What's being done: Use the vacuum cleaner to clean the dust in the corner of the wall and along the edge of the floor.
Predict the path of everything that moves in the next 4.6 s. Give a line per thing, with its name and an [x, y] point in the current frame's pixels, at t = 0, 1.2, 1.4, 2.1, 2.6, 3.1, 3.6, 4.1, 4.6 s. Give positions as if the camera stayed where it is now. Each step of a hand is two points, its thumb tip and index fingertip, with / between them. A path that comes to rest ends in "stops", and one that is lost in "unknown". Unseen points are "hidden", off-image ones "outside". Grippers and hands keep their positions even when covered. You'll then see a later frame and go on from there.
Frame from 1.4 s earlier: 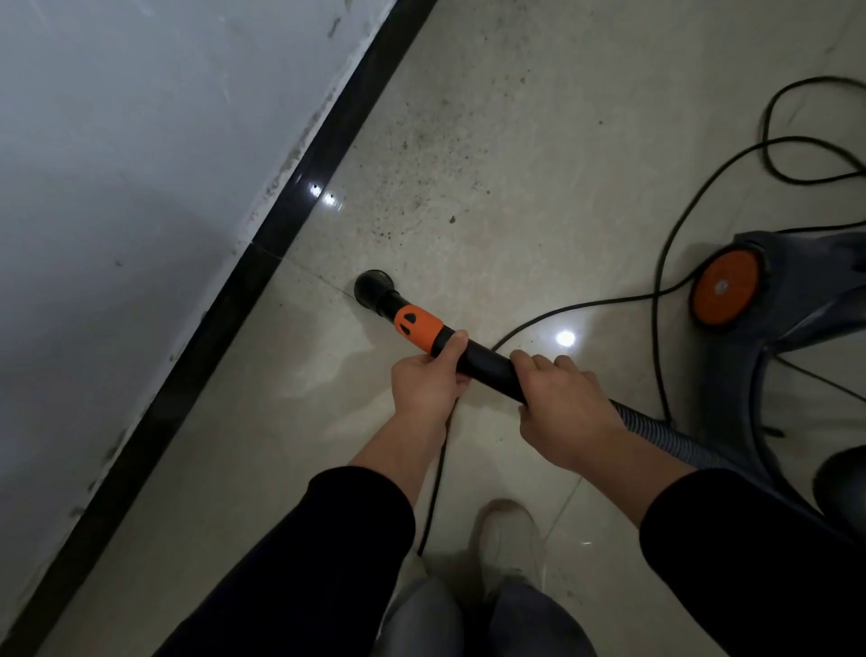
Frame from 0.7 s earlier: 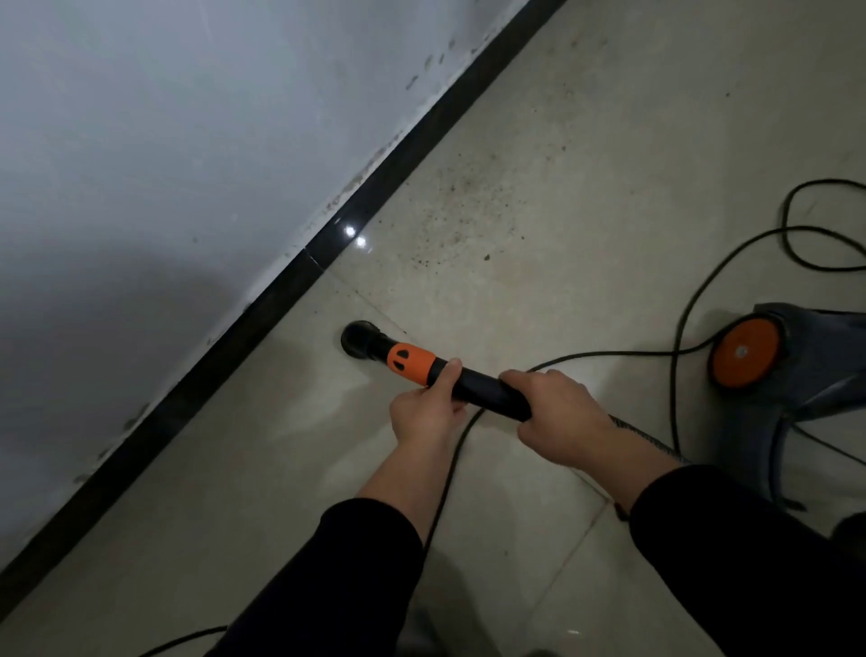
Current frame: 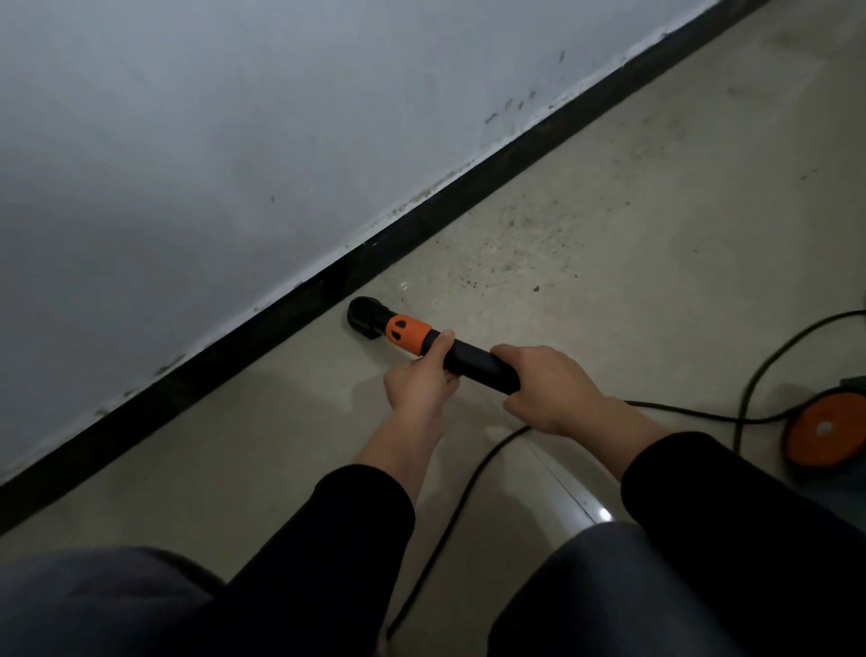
black and orange vacuum hose handle with round brush: [449, 352] [520, 351] [514, 343] [466, 323] [460, 336] [499, 325] [558, 337] [583, 377] [635, 388]
left hand: [454, 335]/[447, 358] [532, 334]/[524, 356] [524, 328]/[515, 348] [480, 313]/[470, 324] [464, 324]/[456, 335] [509, 314]/[503, 324] [570, 327]/[559, 340] [597, 367]/[586, 379] [650, 380]/[630, 390]
right hand: [511, 390]/[493, 367] [586, 397]/[568, 372] [574, 392]/[561, 370] [505, 372]/[505, 344] [510, 381]/[503, 359] [556, 374]/[546, 350] [617, 397]/[604, 370] [652, 443]/[632, 414] [699, 463]/[681, 434]

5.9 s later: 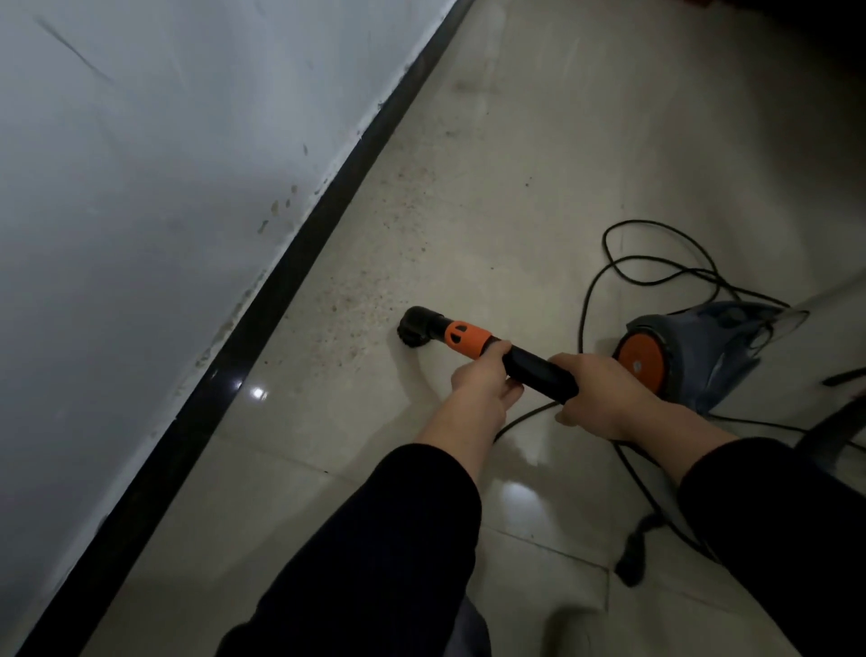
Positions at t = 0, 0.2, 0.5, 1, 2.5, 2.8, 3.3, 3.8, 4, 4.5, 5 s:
black and orange vacuum hose handle with round brush: [507, 358] [506, 356] [492, 342] [476, 341] [426, 385] [403, 387] [358, 393] [371, 390] [383, 389] [418, 380] [453, 370]
left hand: [514, 345]/[502, 360] [511, 341]/[502, 356] [498, 331]/[491, 345] [483, 332]/[475, 346] [434, 372]/[429, 385] [409, 374]/[406, 388] [365, 379]/[361, 391] [378, 373]/[370, 387] [391, 373]/[383, 386] [426, 365]/[417, 378] [463, 356]/[453, 370]
right hand: [562, 408]/[547, 382] [555, 405]/[540, 377] [539, 392]/[520, 355] [522, 391]/[499, 348] [499, 426]/[456, 390] [476, 423]/[434, 393] [427, 426]/[387, 391] [436, 421]/[399, 380] [448, 420]/[412, 380] [480, 416]/[444, 370] [514, 409]/[480, 362]

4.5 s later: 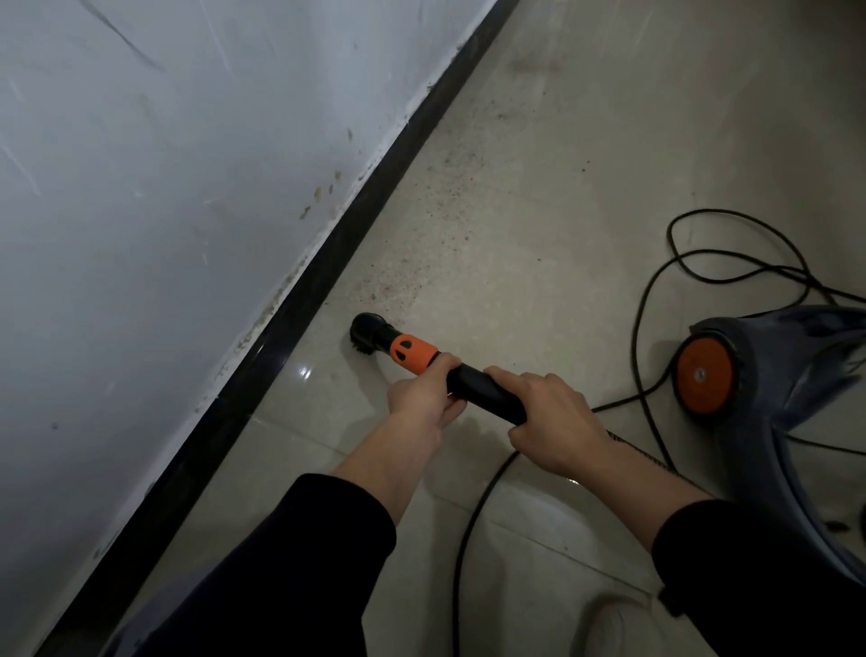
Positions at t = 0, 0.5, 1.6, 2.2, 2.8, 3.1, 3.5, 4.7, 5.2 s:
black and orange vacuum hose handle with round brush: [451, 375] [487, 367] [423, 349] [409, 346] [420, 329] [440, 333] [465, 342] [554, 351] [562, 321]
left hand: [459, 360]/[450, 373] [499, 352]/[489, 366] [430, 334]/[420, 349] [419, 342]/[410, 346] [430, 323]/[422, 326] [451, 328]/[444, 332] [478, 337]/[469, 339] [570, 349]/[559, 352] [570, 317]/[559, 319]
right hand: [514, 418]/[478, 366] [552, 412]/[517, 360] [478, 392]/[449, 353] [459, 383]/[435, 333] [464, 366]/[446, 318] [485, 375]/[468, 324] [512, 390]/[495, 334] [595, 415]/[581, 362] [582, 375]/[588, 342]

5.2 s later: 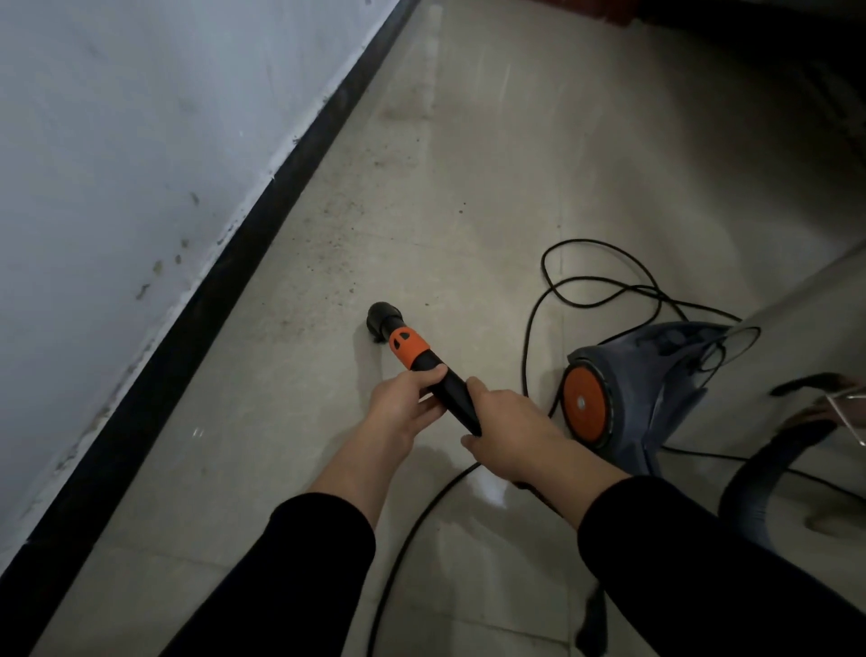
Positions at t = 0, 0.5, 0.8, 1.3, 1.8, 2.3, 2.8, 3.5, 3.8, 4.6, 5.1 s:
black and orange vacuum hose handle with round brush: [440, 378] [479, 346] [477, 330] [464, 320] [436, 324] [411, 335] [370, 336] [325, 340] [307, 344] [303, 334] [339, 332]
left hand: [446, 373]/[439, 374] [488, 342]/[476, 347] [486, 327]/[476, 332] [475, 312]/[467, 319] [440, 307]/[435, 323] [415, 321]/[410, 332] [374, 324]/[369, 335] [329, 327]/[326, 338] [306, 327]/[307, 342] [300, 320]/[303, 333] [338, 319]/[339, 332]
right hand: [464, 433]/[468, 396] [493, 394]/[505, 372] [493, 377]/[501, 358] [479, 362]/[486, 346] [458, 372]/[464, 352] [442, 385]/[443, 358] [403, 384]/[404, 357] [358, 385]/[359, 357] [349, 383]/[345, 357] [340, 370]/[338, 345] [375, 372]/[373, 349]

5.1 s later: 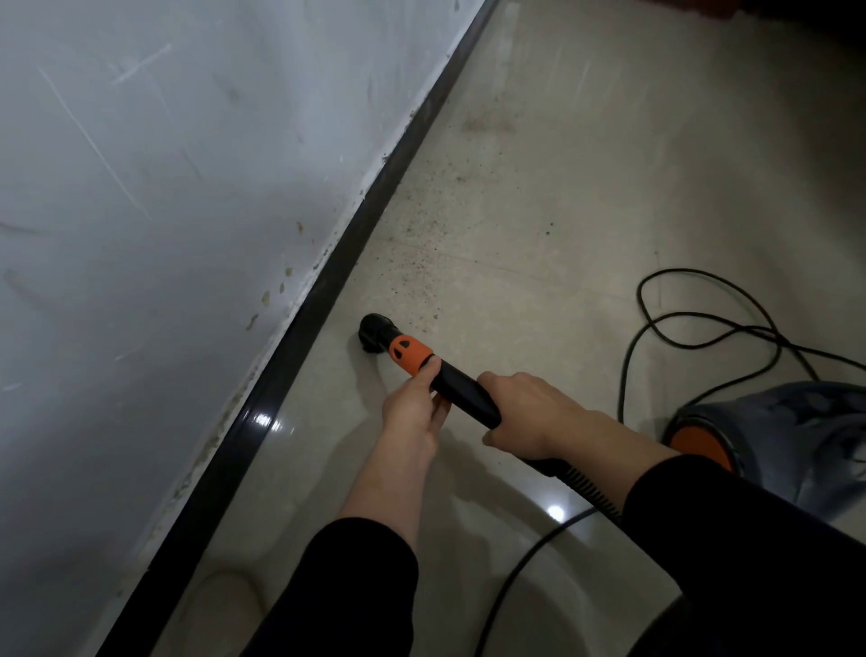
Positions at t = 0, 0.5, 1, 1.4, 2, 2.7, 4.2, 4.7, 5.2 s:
black and orange vacuum hose handle with round brush: [444, 378] [472, 379] [490, 376] [498, 363] [484, 346] [433, 345] [406, 326] [420, 330] [448, 331]
left hand: [443, 363]/[439, 374] [472, 365]/[469, 374] [492, 362]/[486, 372] [499, 350]/[494, 361] [486, 331]/[480, 344] [435, 331]/[431, 342] [406, 314]/[406, 320] [420, 317]/[420, 323] [447, 320]/[448, 326]
right hand: [484, 427]/[481, 400] [513, 431]/[511, 404] [529, 430]/[527, 400] [535, 417]/[535, 391] [517, 396]/[515, 370] [471, 387]/[466, 366] [434, 365]/[433, 339] [447, 367]/[447, 336] [477, 371]/[476, 341]

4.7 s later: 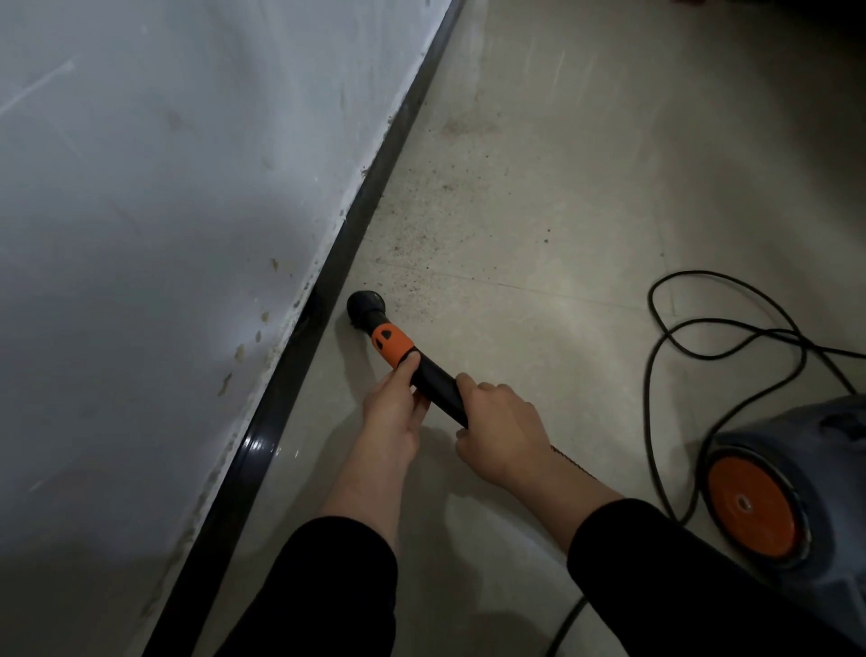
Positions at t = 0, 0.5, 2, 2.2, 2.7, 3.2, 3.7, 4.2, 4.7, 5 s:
black and orange vacuum hose handle with round brush: [424, 374] [456, 374] [570, 390] [588, 390] [596, 386] [586, 359] [567, 360] [543, 358] [514, 344] [495, 344]
left hand: [422, 359]/[422, 363] [454, 360]/[454, 365] [569, 376]/[563, 384] [587, 375]/[579, 385] [600, 372]/[586, 383] [590, 347]/[578, 358] [567, 336]/[552, 355] [542, 333]/[530, 353] [514, 321]/[501, 343] [496, 319]/[481, 343]
right hand: [459, 418]/[456, 380] [495, 421]/[490, 384] [609, 455]/[609, 425] [624, 457]/[624, 428] [632, 452]/[632, 424] [610, 421]/[614, 400] [586, 415]/[590, 400] [554, 411]/[558, 395] [519, 396]/[527, 381] [502, 396]/[510, 379]

